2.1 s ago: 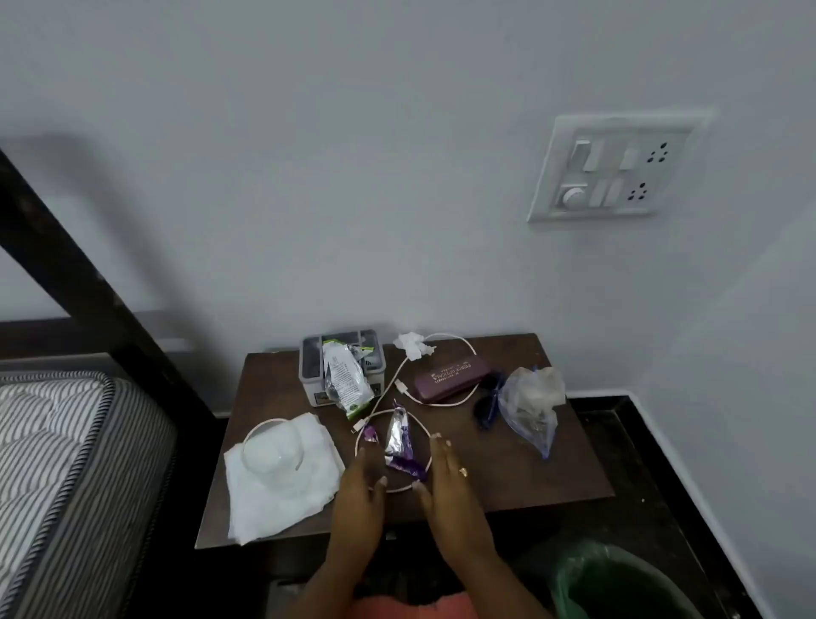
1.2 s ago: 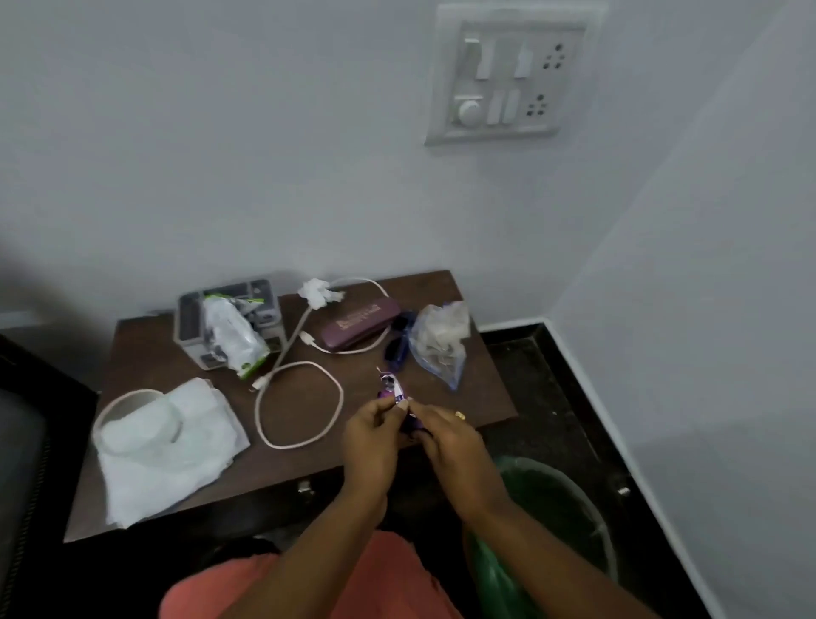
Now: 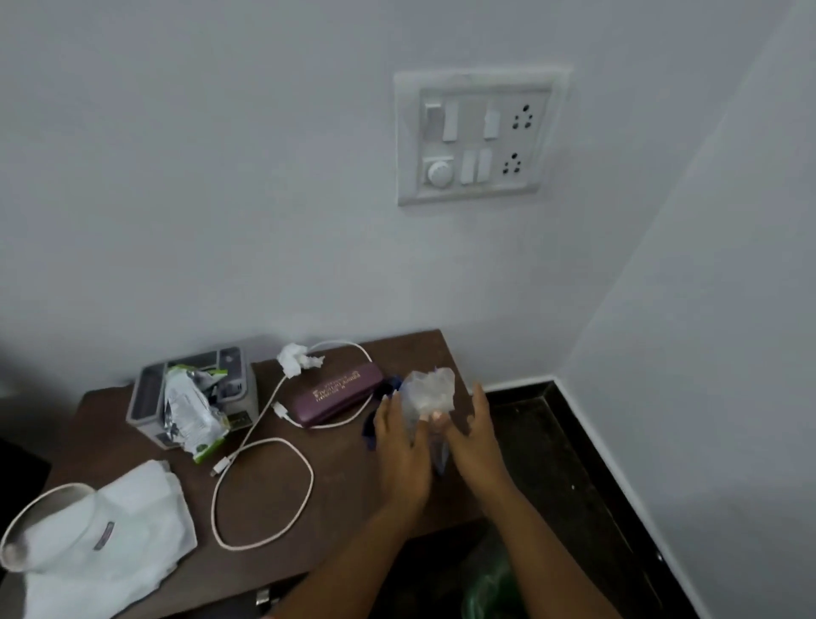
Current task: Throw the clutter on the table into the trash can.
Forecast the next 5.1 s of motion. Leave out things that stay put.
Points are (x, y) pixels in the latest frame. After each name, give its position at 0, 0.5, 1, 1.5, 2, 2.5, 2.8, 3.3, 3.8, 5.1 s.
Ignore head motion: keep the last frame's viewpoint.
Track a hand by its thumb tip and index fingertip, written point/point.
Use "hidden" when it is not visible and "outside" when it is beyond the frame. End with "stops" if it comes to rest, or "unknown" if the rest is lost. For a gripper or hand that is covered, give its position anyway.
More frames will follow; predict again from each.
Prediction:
crumpled clear plastic bag: (428, 403) (454, 430) outside hidden hidden hidden hidden hidden hidden hidden
crumpled white tissue: (297, 359) (297, 359) (297, 359) (297, 359) (301, 359) (286, 349) (324, 377) (508, 567) outside hidden
silver and green snack packet: (192, 411) (192, 411) (192, 411) (192, 411) (192, 411) (192, 411) (192, 411) (192, 411) (192, 411) (183, 369)
left hand: (421, 413)/(398, 387) (472, 453)/(445, 428) unknown
right hand: (427, 408)/(464, 376) (470, 450)/(478, 412) outside (479, 494)/(473, 483) (314, 369)/(314, 338) (282, 342)/(277, 352) (327, 385)/(321, 361) (536, 583)/(519, 560) outside (221, 410)/(211, 385)

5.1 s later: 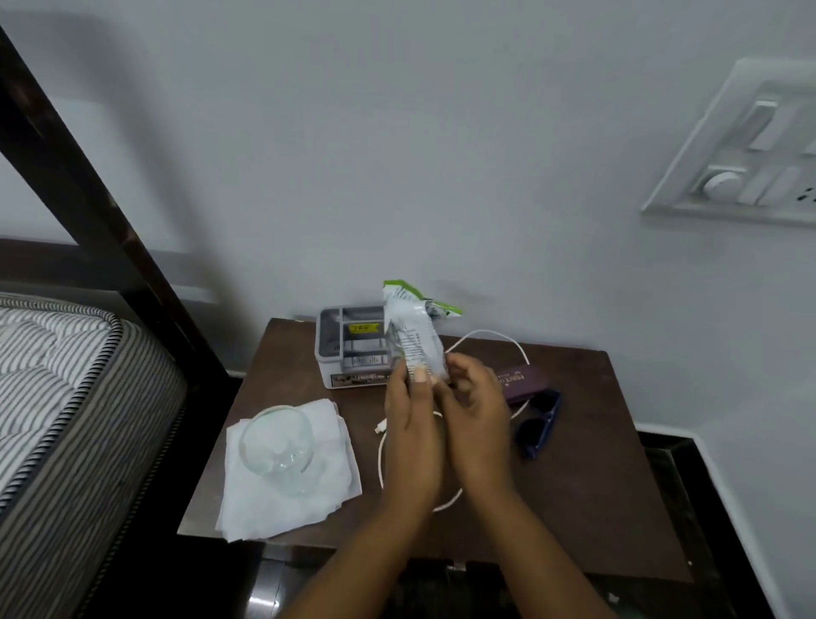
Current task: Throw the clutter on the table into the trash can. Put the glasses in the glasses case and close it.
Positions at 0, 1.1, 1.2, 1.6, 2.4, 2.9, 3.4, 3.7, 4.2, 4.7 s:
silver and green snack packet: (414, 332) outside outside outside outside hidden hidden hidden hidden hidden
maroon glasses case: (515, 384) (515, 384) (515, 384) (515, 384) (515, 384) (508, 384) (499, 390) (532, 449) (523, 491) (527, 501)
left hand: (425, 366)/(426, 349) outside outside outside (575, 480)/(536, 452) (493, 405)/(472, 350) (497, 422)/(477, 377) (495, 455)/(503, 439) (508, 464)/(511, 458) (508, 496)/(493, 464)
right hand: (432, 380)/(438, 355) outside outside outside (666, 606)/(668, 598) (504, 426)/(512, 412) (488, 393)/(496, 390) (497, 447)/(532, 423) (519, 504)/(519, 452) (539, 516)/(540, 486)

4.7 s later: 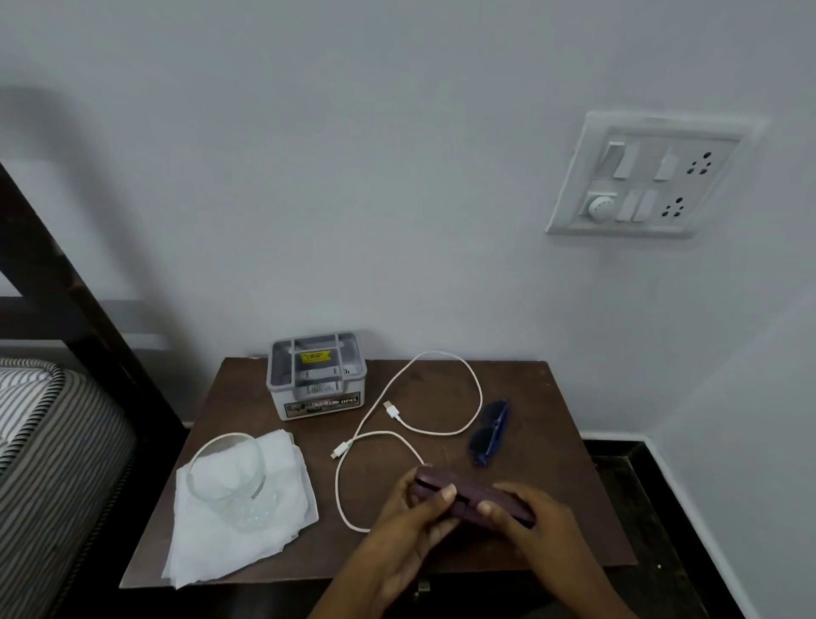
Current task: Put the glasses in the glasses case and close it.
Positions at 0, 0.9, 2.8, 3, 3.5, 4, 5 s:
maroon glasses case: (472, 499) (435, 487) (439, 481) (437, 482) (444, 486) (439, 481) (464, 488)
blue sunglasses: (488, 433) (488, 433) (424, 503) (423, 504) (437, 499) (437, 499) hidden
left hand: (456, 498)/(444, 473) (417, 520)/(390, 472) (403, 522)/(419, 474) (410, 521)/(414, 470) (411, 516)/(396, 460) (385, 433)/(391, 472) (421, 484)/(415, 466)
right hand: (481, 508)/(486, 486) (479, 457)/(485, 472) (440, 479)/(429, 478) (436, 502)/(438, 528) (500, 487)/(506, 469) (501, 448)/(488, 452) (509, 493)/(509, 479)

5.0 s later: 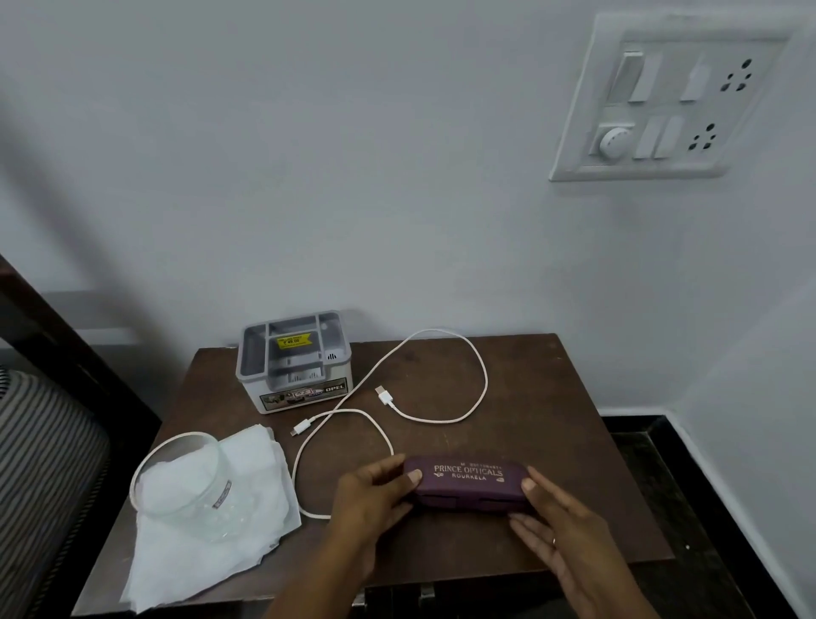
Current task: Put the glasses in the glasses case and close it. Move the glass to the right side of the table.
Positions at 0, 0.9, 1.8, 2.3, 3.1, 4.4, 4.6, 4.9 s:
maroon glasses case: (467, 482) (478, 480) (513, 375) (508, 366) stops
clear drinking glass: (192, 488) (192, 488) (192, 488) (192, 488) (192, 488) (517, 416) (536, 408) (539, 413)
left hand: (419, 479)/(412, 458) (436, 493)/(420, 454) (478, 381)/(467, 347) (457, 383)/(445, 340) (178, 587)/(106, 544) (537, 459)/(518, 390) (548, 444)/(518, 378) (545, 443)/(524, 376)
right hand: (520, 484)/(519, 467) (530, 489)/(539, 468) (544, 387)/(558, 359) (542, 392)/(561, 347) (257, 532)/(276, 441) (513, 441)/(525, 398) (530, 436)/(543, 394) (530, 440)/(547, 400)

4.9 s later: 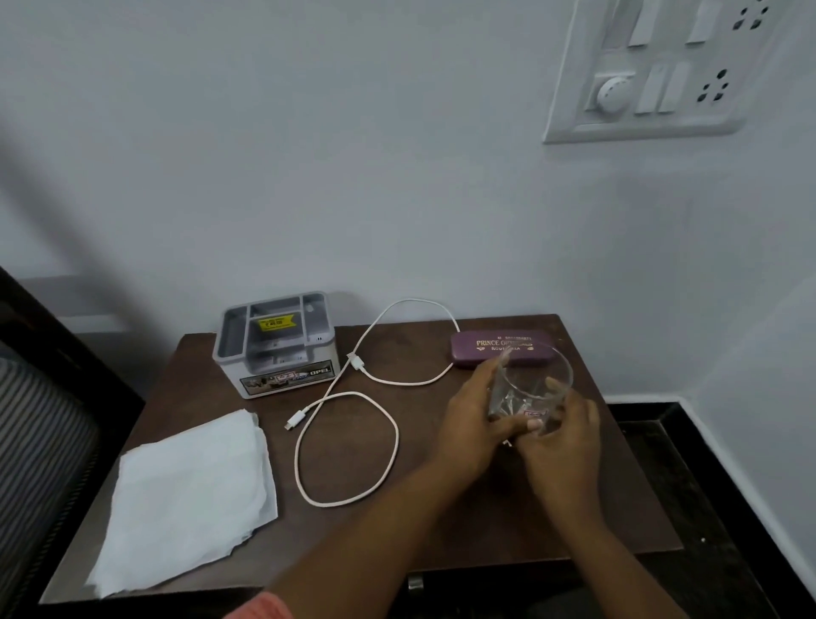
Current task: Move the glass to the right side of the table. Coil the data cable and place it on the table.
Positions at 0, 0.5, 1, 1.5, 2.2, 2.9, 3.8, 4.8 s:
white USB data cable: (330, 388) (330, 388) (334, 386) (304, 383) (288, 405) (316, 355) (311, 520) (331, 597)
left hand: (539, 425)/(517, 353) (375, 425)/(378, 393) (314, 423)/(315, 402) (278, 425)/(281, 417) (209, 324)/(236, 303) (234, 462)/(258, 437) (402, 519)/(398, 528) (456, 596)/(459, 506)
right hand: (525, 422)/(544, 380) (496, 460)/(537, 437) (406, 381)/(401, 367) (415, 345)/(397, 345) (303, 282)/(288, 290) (348, 416)/(319, 398) (399, 530)/(431, 462) outside/(479, 447)

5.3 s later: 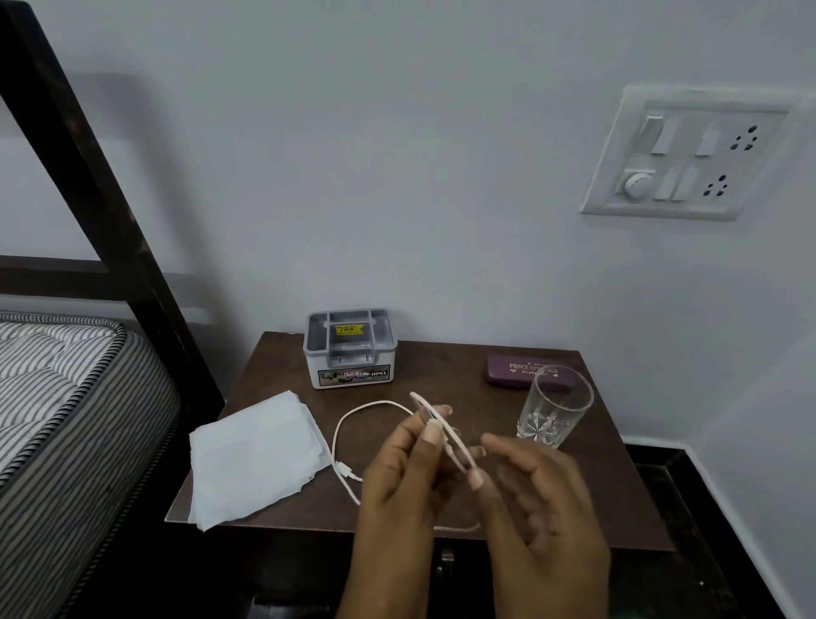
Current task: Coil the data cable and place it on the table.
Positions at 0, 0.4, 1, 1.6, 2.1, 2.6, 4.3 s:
white USB data cable: (444, 434) (458, 420) (415, 424) (396, 469) (395, 471) hidden (432, 495)
left hand: (442, 429)/(461, 410) (474, 436)/(467, 402) (372, 367)/(405, 357) (384, 387)/(422, 396) (431, 417)/(429, 429) unknown
right hand: (470, 477)/(482, 437) (457, 476)/(445, 455) (429, 504)/(413, 491) (444, 487)/(425, 465) (438, 483)/(437, 472) unknown

